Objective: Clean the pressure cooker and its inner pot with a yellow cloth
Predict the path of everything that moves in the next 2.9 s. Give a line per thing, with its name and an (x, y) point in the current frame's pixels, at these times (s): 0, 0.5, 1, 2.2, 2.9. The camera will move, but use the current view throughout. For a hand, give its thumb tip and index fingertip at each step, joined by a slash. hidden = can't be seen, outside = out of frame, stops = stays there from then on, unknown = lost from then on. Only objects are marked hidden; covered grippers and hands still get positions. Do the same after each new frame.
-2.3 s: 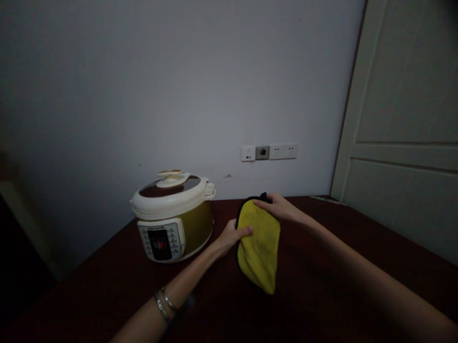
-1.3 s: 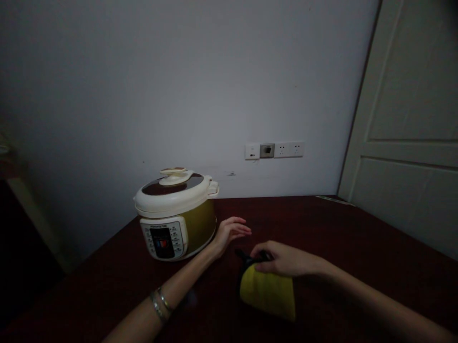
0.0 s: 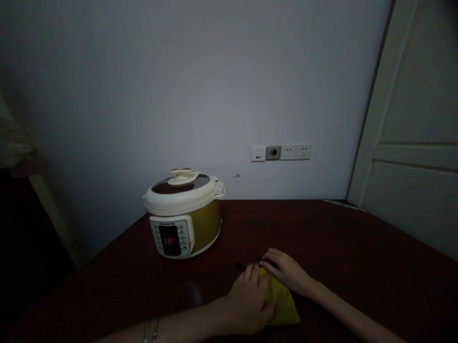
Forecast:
left hand: (277, 305)/(270, 277) (255, 239)/(255, 239) (252, 241)/(254, 234) (252, 243)/(252, 235) (217, 156)/(221, 152)
right hand: (263, 260)/(262, 263) (281, 240)/(282, 232) (282, 239)/(282, 231) (282, 241)/(282, 233) (243, 184)/(242, 189)

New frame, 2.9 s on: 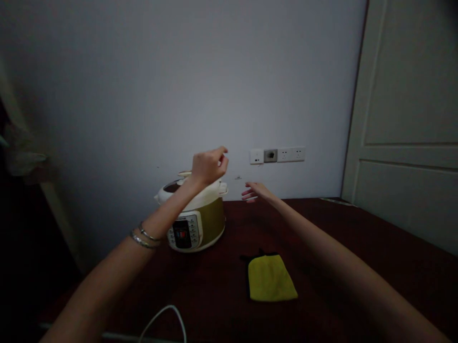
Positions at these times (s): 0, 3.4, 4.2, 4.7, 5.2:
pressure cooker lid: (193, 192) (190, 189) (198, 181) stops
left hand: (223, 158)/(225, 155) (170, 192)/(166, 196) unknown
right hand: (245, 184)/(244, 188) (221, 185)/(220, 192) (233, 175)/(235, 182) stops

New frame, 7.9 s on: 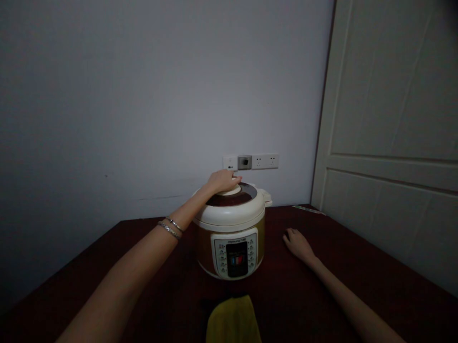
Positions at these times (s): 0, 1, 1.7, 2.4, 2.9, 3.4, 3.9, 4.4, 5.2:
left hand: (241, 178)/(232, 180) (240, 178)/(232, 182) (240, 178)/(232, 183) (240, 178)/(233, 182) (240, 179)/(233, 183) (238, 180)/(233, 183) (238, 180)/(233, 183) (233, 170)/(238, 171) (184, 201)/(187, 206)
right hand: (285, 236)/(286, 233) (285, 236)/(285, 233) (285, 236)/(285, 233) (286, 236)/(285, 233) (286, 236)/(285, 232) (286, 237)/(286, 232) (286, 236)/(286, 232) (290, 229)/(288, 226) (211, 184)/(220, 179)

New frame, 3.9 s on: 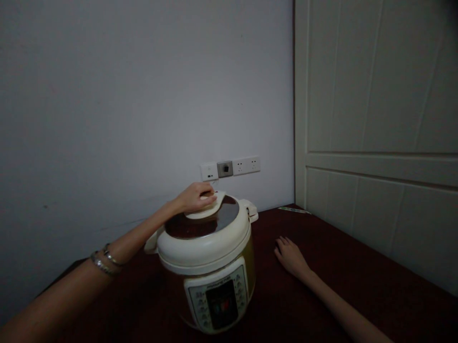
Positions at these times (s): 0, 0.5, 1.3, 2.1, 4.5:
left hand: (215, 198)/(211, 201) (208, 187)/(215, 185) (151, 232)/(156, 237) (157, 230)/(160, 229) unknown
right hand: (277, 248)/(276, 241) (281, 240)/(278, 235) (183, 207)/(195, 197) (183, 206)/(193, 197) unknown

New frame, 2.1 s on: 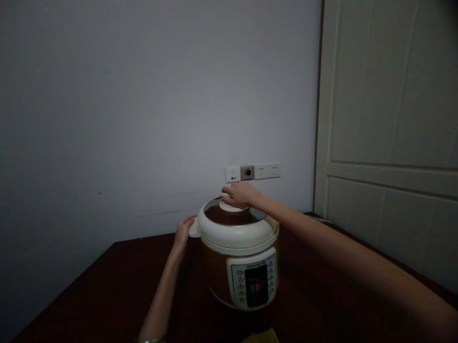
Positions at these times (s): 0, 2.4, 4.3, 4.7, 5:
pressure cooker lid: (235, 217) hidden (306, 168) stops

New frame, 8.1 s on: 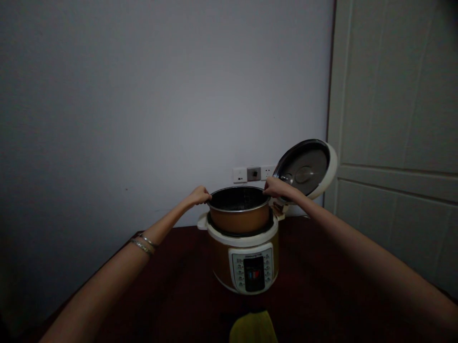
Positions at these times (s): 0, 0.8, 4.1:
inner pot: (240, 210) (198, 177) (169, 236)
left hand: (211, 200)/(210, 204) (175, 162)/(169, 161) unknown
right hand: (267, 194)/(268, 198) (227, 160)/(229, 160) (199, 185)/(198, 182)

